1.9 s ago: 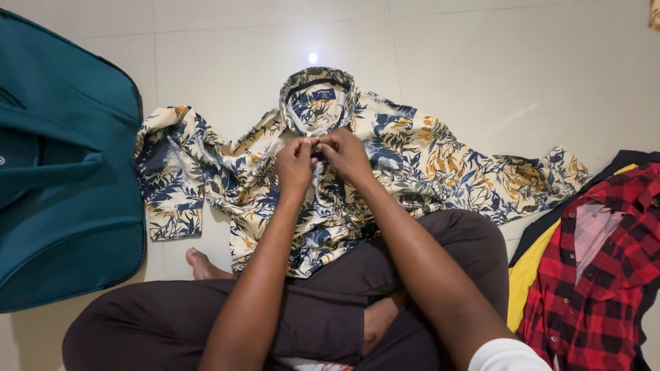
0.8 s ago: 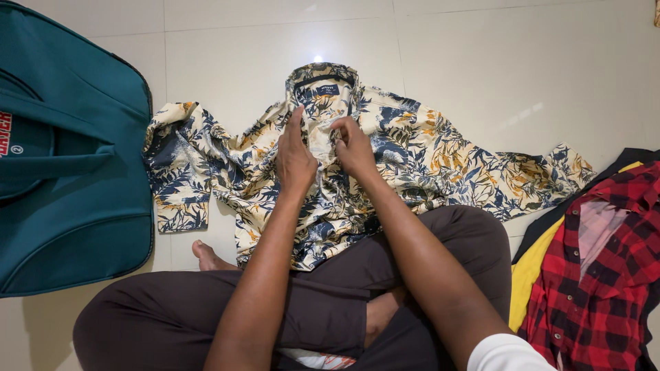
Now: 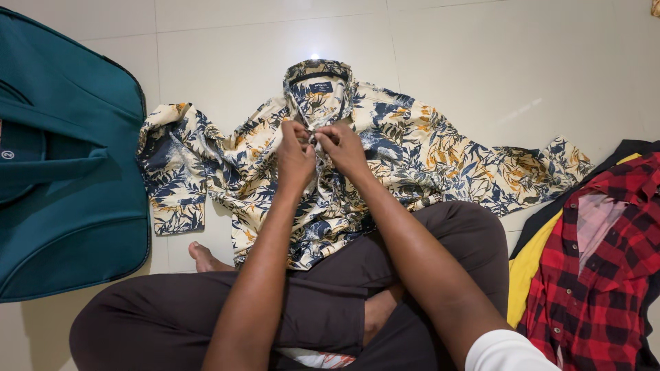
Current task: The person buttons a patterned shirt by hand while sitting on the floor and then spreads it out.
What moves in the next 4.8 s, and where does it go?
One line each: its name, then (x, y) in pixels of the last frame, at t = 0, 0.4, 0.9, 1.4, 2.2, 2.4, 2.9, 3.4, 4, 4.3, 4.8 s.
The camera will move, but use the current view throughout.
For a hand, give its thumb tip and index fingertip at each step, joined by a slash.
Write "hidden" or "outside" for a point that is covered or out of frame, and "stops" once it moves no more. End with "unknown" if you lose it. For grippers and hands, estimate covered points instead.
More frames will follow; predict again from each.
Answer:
left hand: (310, 146)/(301, 130) (315, 153)/(305, 134) (306, 142)/(298, 133) (309, 144)/(308, 134) (313, 142)/(312, 133) (313, 142)/(312, 133) (314, 142)/(312, 138) stops
right hand: (318, 138)/(319, 134) (328, 132)/(330, 135) (329, 140)/(333, 119) (337, 135)/(352, 121) (326, 139)/(326, 133) (324, 142)/(324, 139) (322, 141)/(323, 141) (320, 141)/(323, 139) (319, 144)/(320, 139) stops

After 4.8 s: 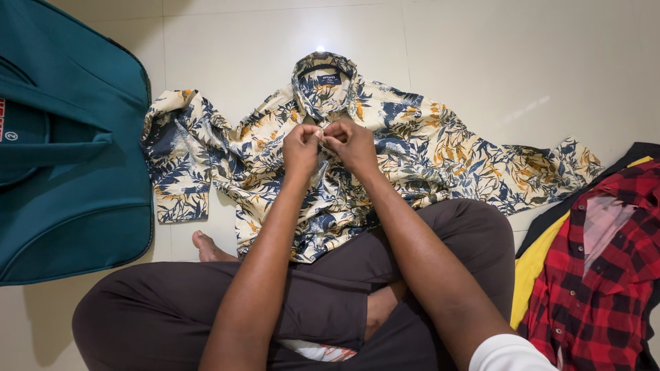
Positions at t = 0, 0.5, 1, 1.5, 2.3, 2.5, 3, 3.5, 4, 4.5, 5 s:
leaf-patterned long-sleeve shirt: (334, 176) (335, 176) (334, 176) (336, 176) (339, 147) (333, 153) (301, 163) (313, 144) (322, 141) (314, 149) outside
left hand: (319, 133)/(319, 131) (318, 135)/(316, 133) (317, 131)/(314, 131) (318, 131)/(313, 131) (299, 115)/(281, 94) (285, 113)/(262, 95) (248, 120)/(218, 107) (244, 160)/(233, 162) (211, 237)/(196, 208) (108, 211)/(85, 201) outside
right hand: (324, 139)/(327, 132) (324, 139)/(328, 131) (324, 140)/(327, 132) (325, 136)/(325, 131) (495, 156)/(510, 141) (454, 168)/(465, 149) (339, 258)/(337, 218) (416, 141)/(411, 123) (392, 176)/(393, 167) (445, 180)/(438, 159) outside

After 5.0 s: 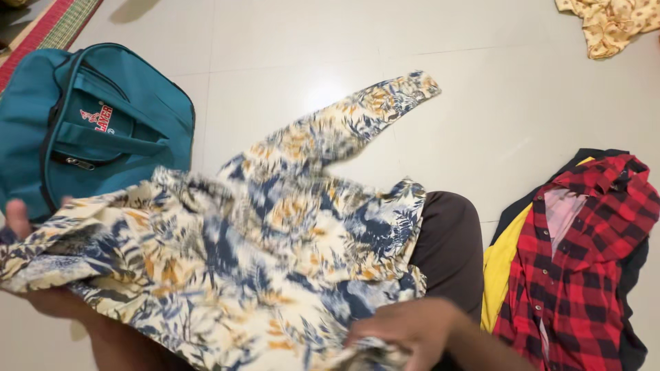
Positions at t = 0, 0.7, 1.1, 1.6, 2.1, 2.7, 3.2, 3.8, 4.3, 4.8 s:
leaf-patterned long-sleeve shirt: (253, 253) (321, 141) (325, 145) (328, 119) (333, 131) (325, 160) (331, 160) (343, 145) (352, 149) (357, 147)
left hand: (31, 252)/(11, 219) (250, 159)/(220, 145) (248, 195)/(239, 173) (219, 139)/(235, 133) (232, 126)/(236, 122) (225, 165)/(224, 165) (267, 153)/(250, 137) (294, 163)/(284, 138) (298, 170)/(287, 143) (294, 163)/(277, 135)
right hand: outside/(355, 344) (407, 158)/(419, 149) (396, 189)/(410, 174) (435, 130)/(427, 122) (424, 130)/(431, 127) (417, 135)/(419, 126) (387, 113)/(397, 104) (393, 120)/(405, 104) (468, 145)/(472, 152) (507, 135)/(508, 139)

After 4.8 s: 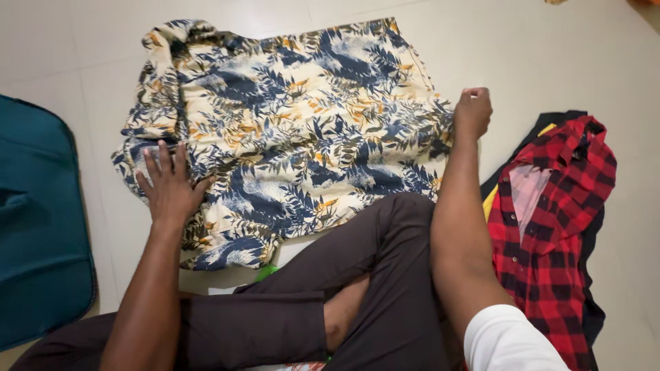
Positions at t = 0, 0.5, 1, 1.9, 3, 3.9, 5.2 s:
leaf-patterned long-sleeve shirt: (294, 139) (294, 137) (287, 149) (284, 133) (297, 118) (299, 120) (299, 133)
left hand: (214, 178)/(180, 144) (264, 259)/(256, 232) (249, 261)/(229, 269) (259, 230)/(235, 188) (245, 194)/(217, 176) (205, 194)/(203, 188) (214, 263)/(204, 266)
right hand: (466, 92)/(467, 97) (397, 170)/(400, 148) (431, 167)/(441, 173) (351, 86)/(358, 66) (272, 157)/(263, 152) (302, 156)/(307, 124) (300, 193)/(286, 160)

